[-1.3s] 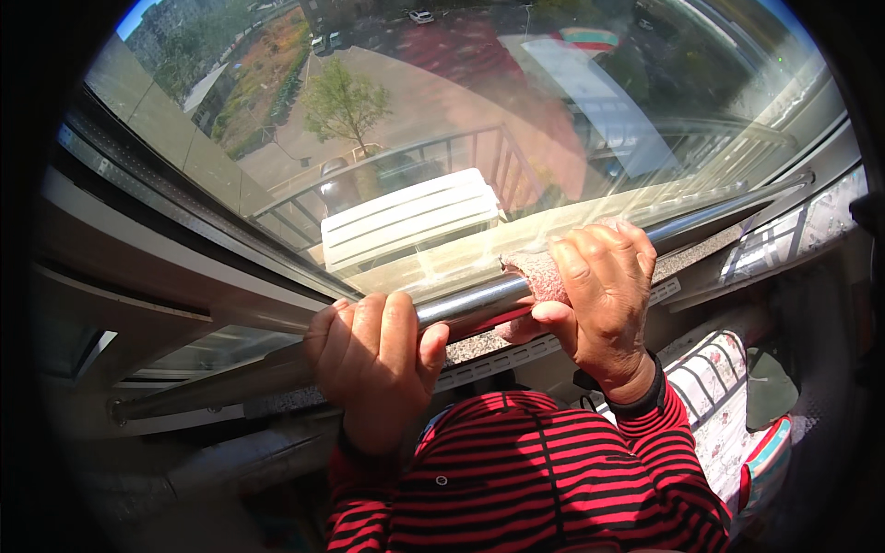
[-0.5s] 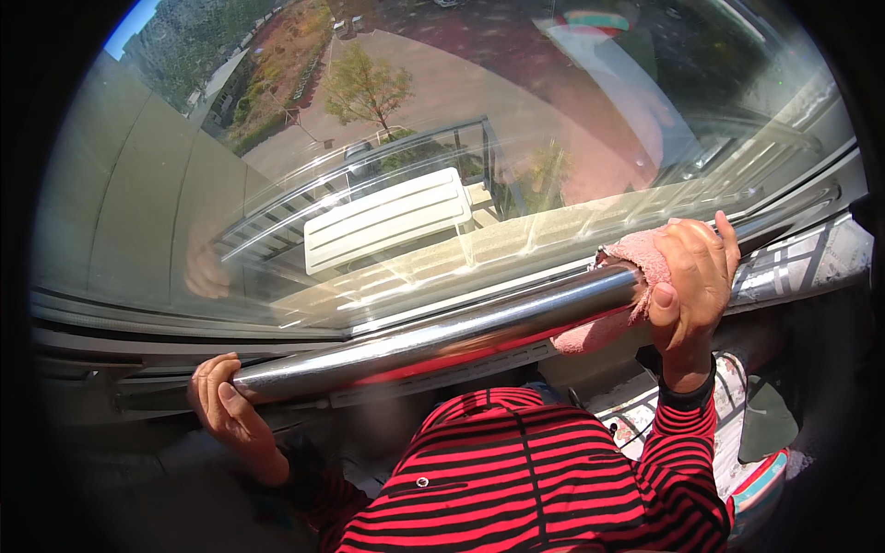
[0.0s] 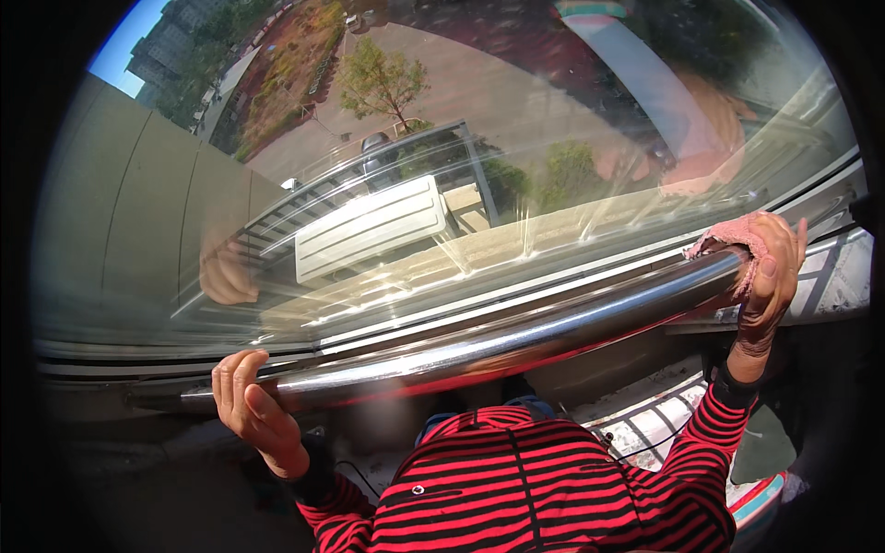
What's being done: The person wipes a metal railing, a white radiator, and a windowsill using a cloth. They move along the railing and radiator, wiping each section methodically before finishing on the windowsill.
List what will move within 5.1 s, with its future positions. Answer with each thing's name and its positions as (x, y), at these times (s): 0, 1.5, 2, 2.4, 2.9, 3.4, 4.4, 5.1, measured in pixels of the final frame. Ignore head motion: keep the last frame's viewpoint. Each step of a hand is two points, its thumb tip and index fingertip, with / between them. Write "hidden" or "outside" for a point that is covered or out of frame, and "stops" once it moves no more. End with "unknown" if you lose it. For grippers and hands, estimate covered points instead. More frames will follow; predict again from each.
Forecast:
pink cleaning cloth: (736, 243) (375, 356) (744, 254) (796, 231) (759, 249) (626, 292) (822, 222) (791, 231)
left hand: (248, 390)/(259, 361) (249, 376)/(248, 352) (604, 283)/(575, 262) (614, 291)/(566, 302) (641, 293)/(587, 298) (618, 289)/(586, 277) (499, 309)/(484, 325) (587, 292)/(551, 293)
right hand: (770, 259)/(752, 227) (384, 395)/(391, 353) (736, 272)/(748, 222) (818, 212)/(809, 200) (771, 239)/(765, 220) (631, 295)/(646, 275) (842, 198)/(833, 194) (807, 212)/(799, 207)

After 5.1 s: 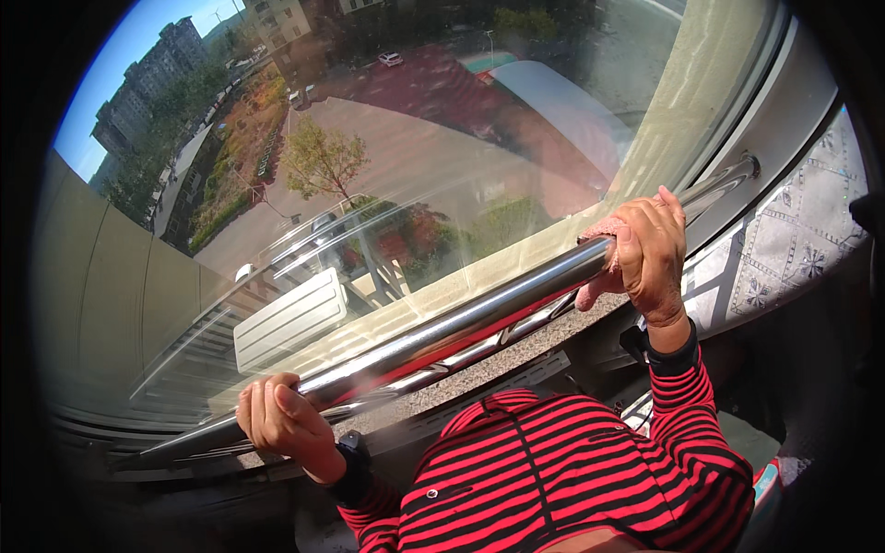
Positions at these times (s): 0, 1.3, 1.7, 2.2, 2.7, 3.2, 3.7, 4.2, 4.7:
pink cleaning cloth: (604, 256) (375, 370) (251, 423) (343, 411) (224, 436) (312, 408) (155, 470) (394, 494) (452, 488)
left hand: (276, 385)/(292, 384) (305, 420)/(290, 389) (256, 463)/(231, 403) (341, 384)/(291, 342) (178, 422)/(186, 412) (299, 390)/(266, 380) (142, 495)/(142, 478) (366, 477)/(375, 477) (444, 468)/(450, 467)
right hand: (621, 225)/(619, 221) (375, 361)/(379, 339) (267, 442)/(262, 399) (380, 333)/(424, 320) (379, 330)/(414, 321) (393, 327)/(416, 313) (408, 311)/(422, 290) (409, 478)/(408, 462) (455, 495)/(452, 482)

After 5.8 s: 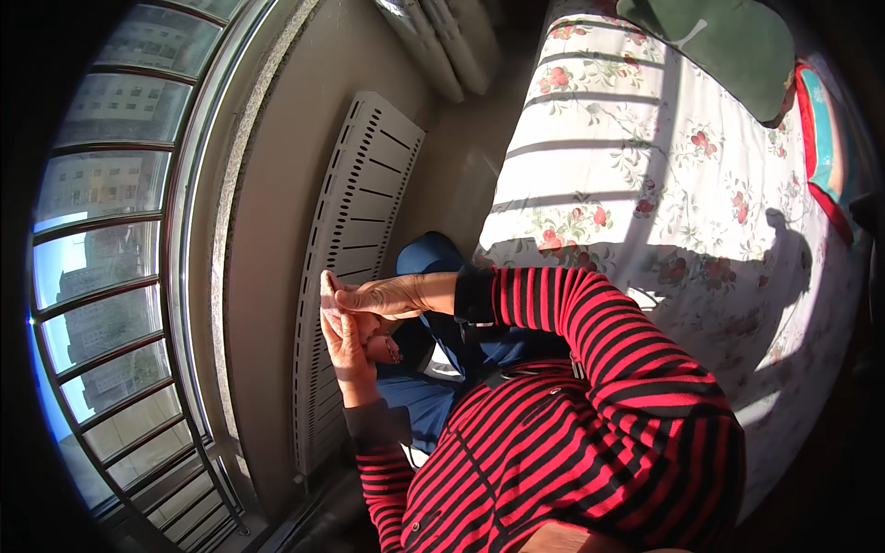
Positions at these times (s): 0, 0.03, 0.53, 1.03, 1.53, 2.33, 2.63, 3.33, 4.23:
pink cleaning cloth: (362, 325) (364, 319) (367, 230) (364, 106) (364, 160) (389, 151) (372, 191) (366, 142) (349, 229)
left hand: (344, 316)/(329, 287) (345, 308)/(333, 279) (362, 213)/(361, 201) (353, 123)/(356, 97) (349, 176)/(368, 150) (405, 161)/(415, 142) (385, 200)/(396, 183) (348, 151)/(367, 133) (334, 231)/(350, 217)
right hand: (338, 299)/(339, 330) (340, 294)/(343, 324) (459, 106)/(456, 100) (456, 95)/(457, 91) (457, 116)/(462, 118) (471, 109)/(476, 106) (471, 109)/(477, 107) (469, 114)/(474, 114) (469, 112)/(481, 116)

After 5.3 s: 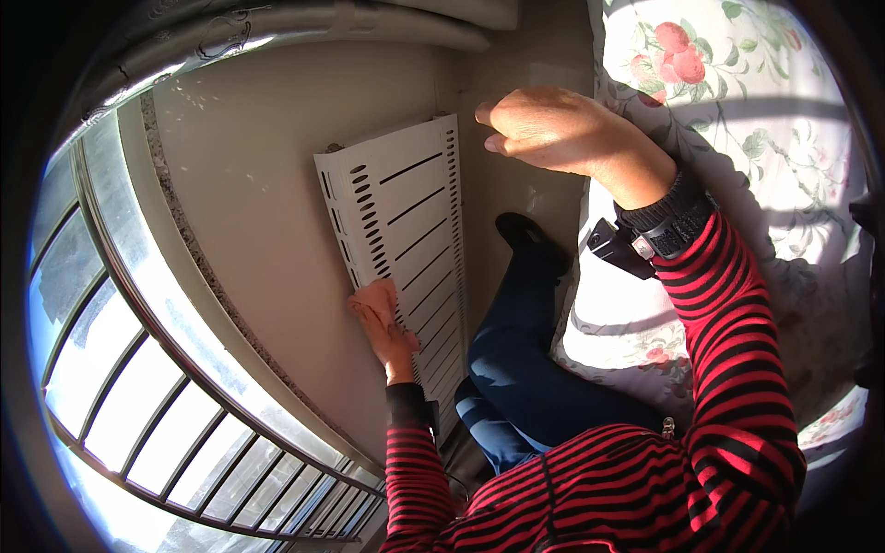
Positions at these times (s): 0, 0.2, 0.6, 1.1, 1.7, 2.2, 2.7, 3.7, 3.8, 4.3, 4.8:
pink cleaning cloth: (379, 304) (356, 218) (433, 140) (454, 152) (458, 317) (332, 193) (382, 296) (371, 243) (377, 266) (361, 148) (402, 286)
left hand: (388, 319)/(360, 297) (370, 249)/(337, 221) (425, 151)/(431, 118) (461, 168)/(465, 142) (451, 325)/(445, 309) (341, 215)/(316, 195) (403, 319)/(372, 299) (389, 274)/(362, 243) (392, 291)/(370, 260) (367, 180)/(363, 137) (406, 299)/(408, 276)
right hand: (495, 143)/(515, 133) (493, 146)/(512, 135) (497, 147)/(509, 135) (519, 149)/(508, 120) (499, 147)/(509, 117) (517, 134)/(524, 107) (502, 146)/(513, 116) (495, 156)/(509, 131) (495, 155)/(505, 131) (491, 157)/(505, 125) (495, 155)/(513, 132)

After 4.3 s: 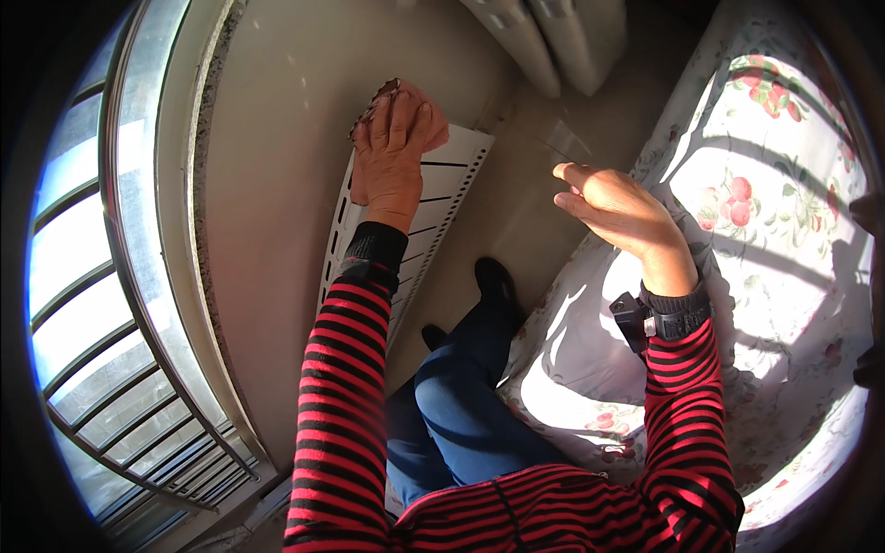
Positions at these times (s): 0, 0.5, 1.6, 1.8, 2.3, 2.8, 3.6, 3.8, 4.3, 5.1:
pink cleaning cloth: (412, 120) (369, 272) (349, 275) (358, 267) (357, 276) (348, 336) (336, 320) (332, 358) (329, 351) (324, 364)
left hand: (398, 153)/(422, 112) (367, 287)/(380, 264) (353, 304)/(332, 272) (363, 295)/(339, 265) (362, 302)/(345, 277) (356, 351)/(340, 339) (374, 456)/(364, 452) (394, 467)/(384, 462) (401, 461)/(399, 457) (396, 459)/(395, 458)
right hand: (555, 197)/(566, 175) (559, 197)/(572, 185) (574, 183)/(579, 168) (599, 159)/(595, 147) (566, 250)/(560, 240) (357, 370)/(358, 347) (357, 326)/(331, 318) (349, 358)/(329, 359) (343, 352)/(323, 351) (335, 364)/(319, 365)

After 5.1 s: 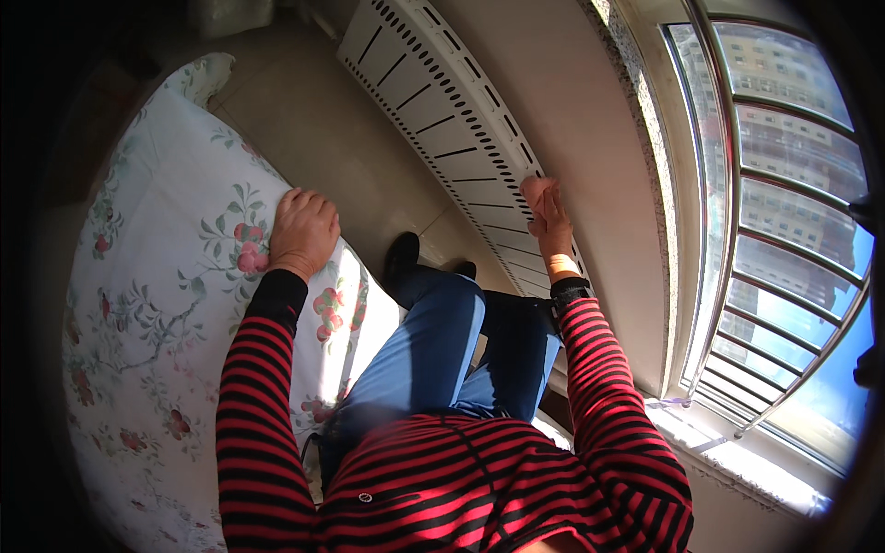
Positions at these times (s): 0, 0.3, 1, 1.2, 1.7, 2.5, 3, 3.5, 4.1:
pink cleaning cloth: (538, 194) (502, 150) (539, 237) (512, 185) (494, 212) (447, 87) (456, 135) (481, 121) (481, 114)
left hand: (333, 215)/(330, 208) (332, 215)/(327, 209) (331, 209)/(324, 210) (330, 209)/(323, 212) (328, 214)/(322, 214) (328, 213)/(322, 214) (328, 213)/(322, 215) (311, 132)/(313, 113) (280, 26)/(294, 5)
right hand: (533, 213)/(542, 185) (513, 171)/(510, 147) (519, 250)/(518, 243) (488, 202)/(486, 196) (486, 221)/(480, 218) (439, 113)/(429, 109) (472, 145)/(455, 128) (489, 130)/(495, 99) (488, 120)/(495, 87)

